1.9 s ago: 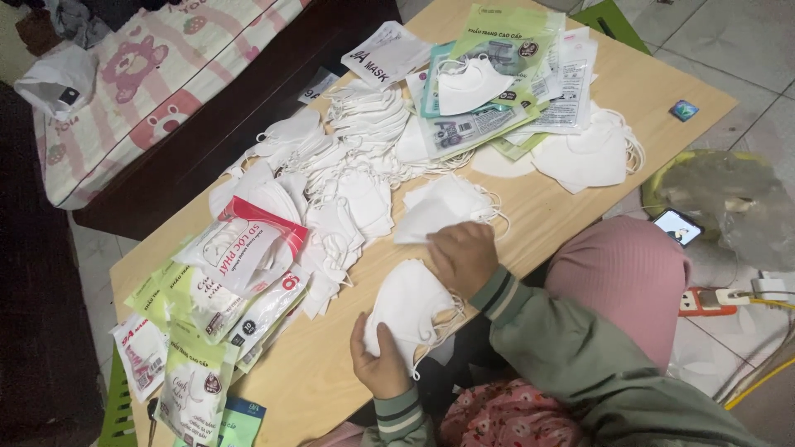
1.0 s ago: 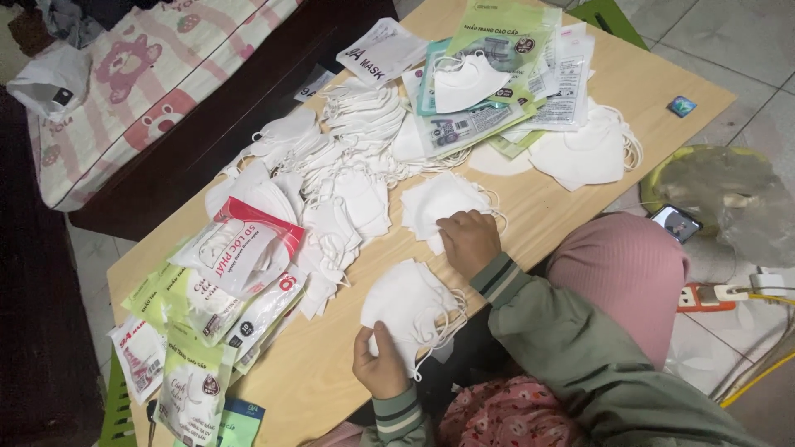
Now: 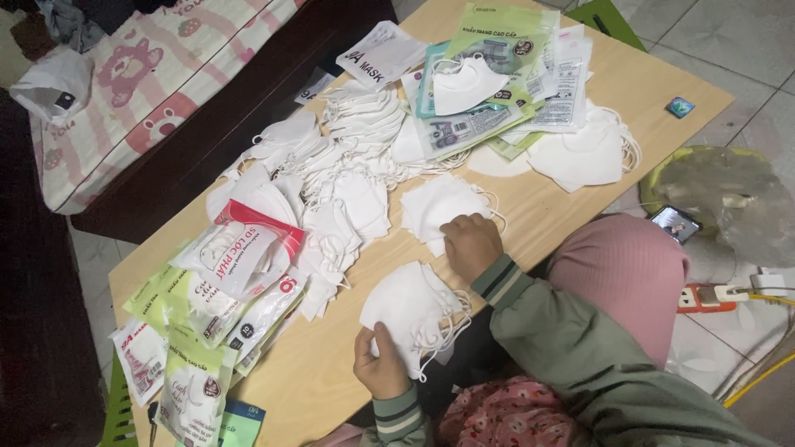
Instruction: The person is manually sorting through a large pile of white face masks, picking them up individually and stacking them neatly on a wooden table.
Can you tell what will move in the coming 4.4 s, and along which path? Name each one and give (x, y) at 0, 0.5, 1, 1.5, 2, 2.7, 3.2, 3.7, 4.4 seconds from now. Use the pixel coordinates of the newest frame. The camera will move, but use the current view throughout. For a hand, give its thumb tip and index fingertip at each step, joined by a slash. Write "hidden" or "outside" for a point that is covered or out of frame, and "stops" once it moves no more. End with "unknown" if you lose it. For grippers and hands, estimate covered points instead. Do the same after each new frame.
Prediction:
white face mask: (441, 211) (400, 309) hidden hidden hidden hidden hidden hidden hidden
white face mask: hidden hidden (442, 213) (417, 262) (407, 308) hidden hidden hidden hidden
white face mask: hidden hidden hidden hidden hidden (439, 212) (434, 211) (395, 297) (406, 304)
right hand: (447, 237)/(442, 230) (397, 331)/(391, 324) (451, 243)/(448, 232) (423, 268)/(415, 252) (419, 254)/(421, 255) (446, 226)/(441, 225) (447, 229)/(442, 229) (413, 301)/(404, 308) (446, 233)/(440, 232)

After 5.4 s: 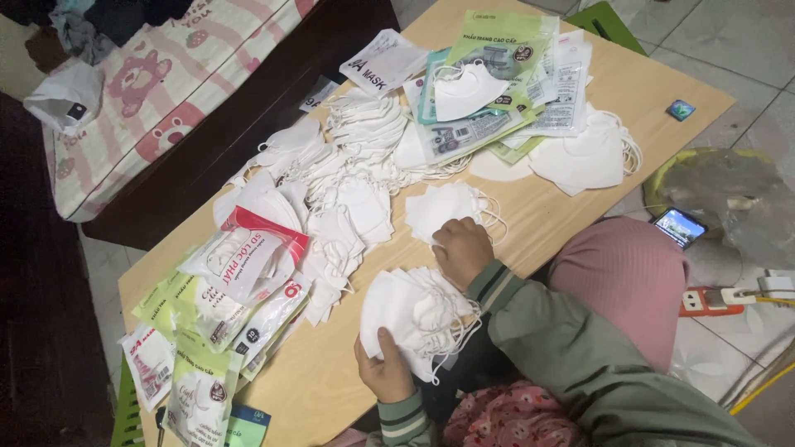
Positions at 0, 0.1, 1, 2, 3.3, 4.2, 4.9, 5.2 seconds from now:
white face mask: (441, 214) (437, 213) (390, 297) (387, 303) hidden hidden hidden hidden
white face mask: hidden hidden hidden (446, 219) (420, 251) (403, 298) hidden hidden
left hand: (379, 332)/(371, 325) (381, 332)/(355, 328) (382, 331)/(381, 325) (383, 338)/(382, 339) (364, 339)/(354, 322) (376, 332)/(383, 337) (377, 337)/(350, 336) (380, 333)/(372, 323)
right hand: (438, 244)/(440, 244) (438, 239)/(437, 238) (406, 306)/(405, 311) (463, 243)/(454, 234) (429, 257)/(432, 254) (454, 241)/(454, 231) (394, 313)/(389, 297) (396, 326)/(393, 310)

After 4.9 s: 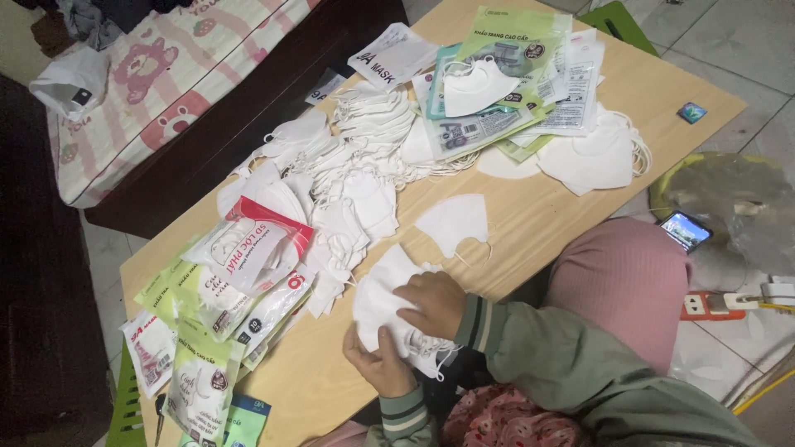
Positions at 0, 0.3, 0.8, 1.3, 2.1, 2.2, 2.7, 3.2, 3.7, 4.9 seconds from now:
stack of white face masks: (405, 310) (406, 311) (413, 305) (410, 313) (411, 293) (414, 292) (428, 259) (440, 243) (445, 236) (445, 236)
small stack of white face masks: hidden hidden hidden hidden (350, 334) (345, 338) (355, 332) (372, 327) (398, 321) (383, 316)
white face mask: (453, 221) (453, 221) (449, 218) (398, 283) hidden hidden hidden hidden hidden hidden
left hand: (381, 330)/(353, 329) (384, 326)/(375, 317) (384, 327)/(382, 316) (371, 332)/(382, 316) (335, 355)/(330, 346) (330, 359)/(325, 347) (339, 352)/(338, 340) (356, 340)/(336, 339) (371, 335)/(341, 326) (363, 339)/(345, 333)
right hand: (398, 308)/(394, 292) (400, 320)/(397, 304) (448, 245)/(446, 238) (416, 278)/(415, 283) (412, 345)/(393, 307) (415, 329)/(397, 297) (413, 309)/(401, 305) (428, 253)/(416, 239) (437, 238)/(434, 243) (417, 306)/(411, 288)

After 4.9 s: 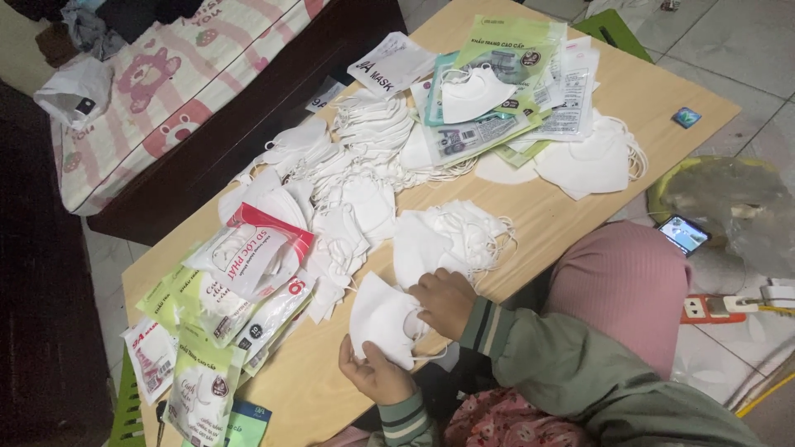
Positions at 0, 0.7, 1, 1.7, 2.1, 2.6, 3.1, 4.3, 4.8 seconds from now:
small stack of white face masks: (385, 323) (374, 327) (379, 326) (388, 323) (389, 324) (393, 329) (397, 323) (402, 326) (402, 328)
white face mask: hidden hidden hidden (416, 261) (413, 255) (386, 296) (389, 313) hidden hidden
white face mask: hidden hidden hidden hidden hidden hidden hidden (412, 297) (402, 321)
left hand: (365, 346)/(347, 340) (356, 349)/(340, 342) (357, 347)/(342, 341) (363, 345)/(345, 336) (365, 345)/(344, 336) (367, 342)/(357, 328) (380, 337)/(352, 328) (370, 340)/(379, 323) (361, 344)/(379, 325)
right hand: (420, 312)/(413, 294) (419, 326)/(414, 292) (425, 298)/(430, 304) (429, 298)/(432, 302) (420, 285)/(422, 290) (403, 330)/(405, 336) (414, 301)/(409, 299) (420, 283)/(417, 276) (412, 301)/(408, 287)

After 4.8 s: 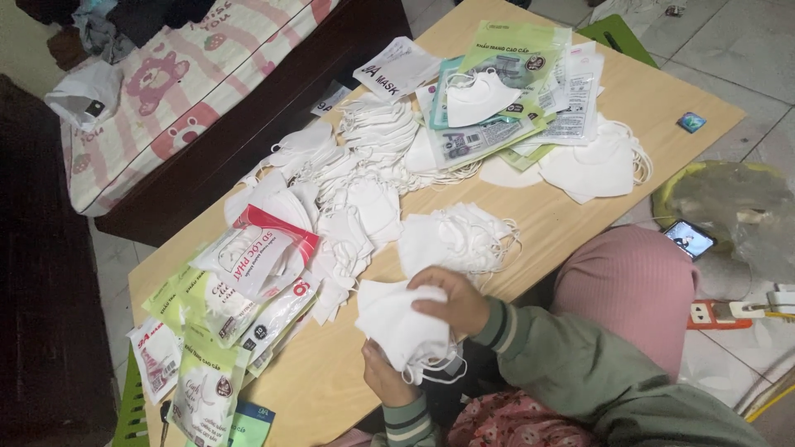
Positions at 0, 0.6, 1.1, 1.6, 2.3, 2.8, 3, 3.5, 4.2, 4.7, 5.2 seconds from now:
white face mask: hidden hidden (428, 250) (393, 300) (401, 315) hidden hidden hidden hidden hidden hidden
white face mask: hidden hidden hidden hidden hidden hidden hidden (442, 241) (435, 252) (404, 311) (421, 296)
left hand: (365, 346)/(382, 327) (382, 336)/(378, 326) (383, 337)/(348, 335) (371, 342)/(382, 328) (384, 335)/(375, 325) (386, 334)/(361, 326) (388, 336)/(339, 338) (391, 334)/(386, 323) stops
right hand: (416, 303)/(411, 289) (441, 272)/(436, 249) (432, 264)/(436, 261) (406, 328)/(403, 328) (425, 288)/(424, 276) (437, 270)/(438, 267) (437, 267)/(439, 270) (440, 261)/(445, 264) (439, 268)/(438, 277) (407, 322)/(413, 330) (425, 284)/(422, 275)

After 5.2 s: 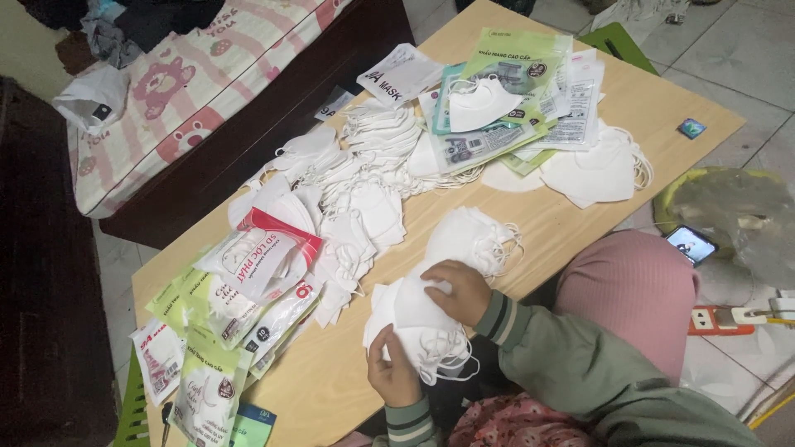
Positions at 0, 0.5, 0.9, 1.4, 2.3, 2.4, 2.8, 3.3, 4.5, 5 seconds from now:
white face mask: (422, 298) (414, 312) (412, 308) (392, 315) (398, 327) hidden hidden hidden hidden hidden
white face mask: hidden hidden hidden hidden (448, 246) (448, 246) (416, 301) (407, 320) hidden hidden
left hand: (388, 336)/(390, 328) (387, 336)/(386, 326) (387, 337)/(386, 327) (399, 342)/(396, 330) (391, 341)/(357, 331) (390, 341)/(376, 326) (392, 342)/(396, 330) (392, 338)/(379, 327) stops
right hand: (427, 287)/(423, 277) (440, 335)/(411, 306) (431, 308)/(425, 296) (402, 330)/(388, 318) (451, 261)/(448, 262) (454, 261)/(450, 263) (423, 295)/(420, 290) (441, 270)/(438, 259) (408, 315)/(404, 305) (454, 263)/(451, 252)

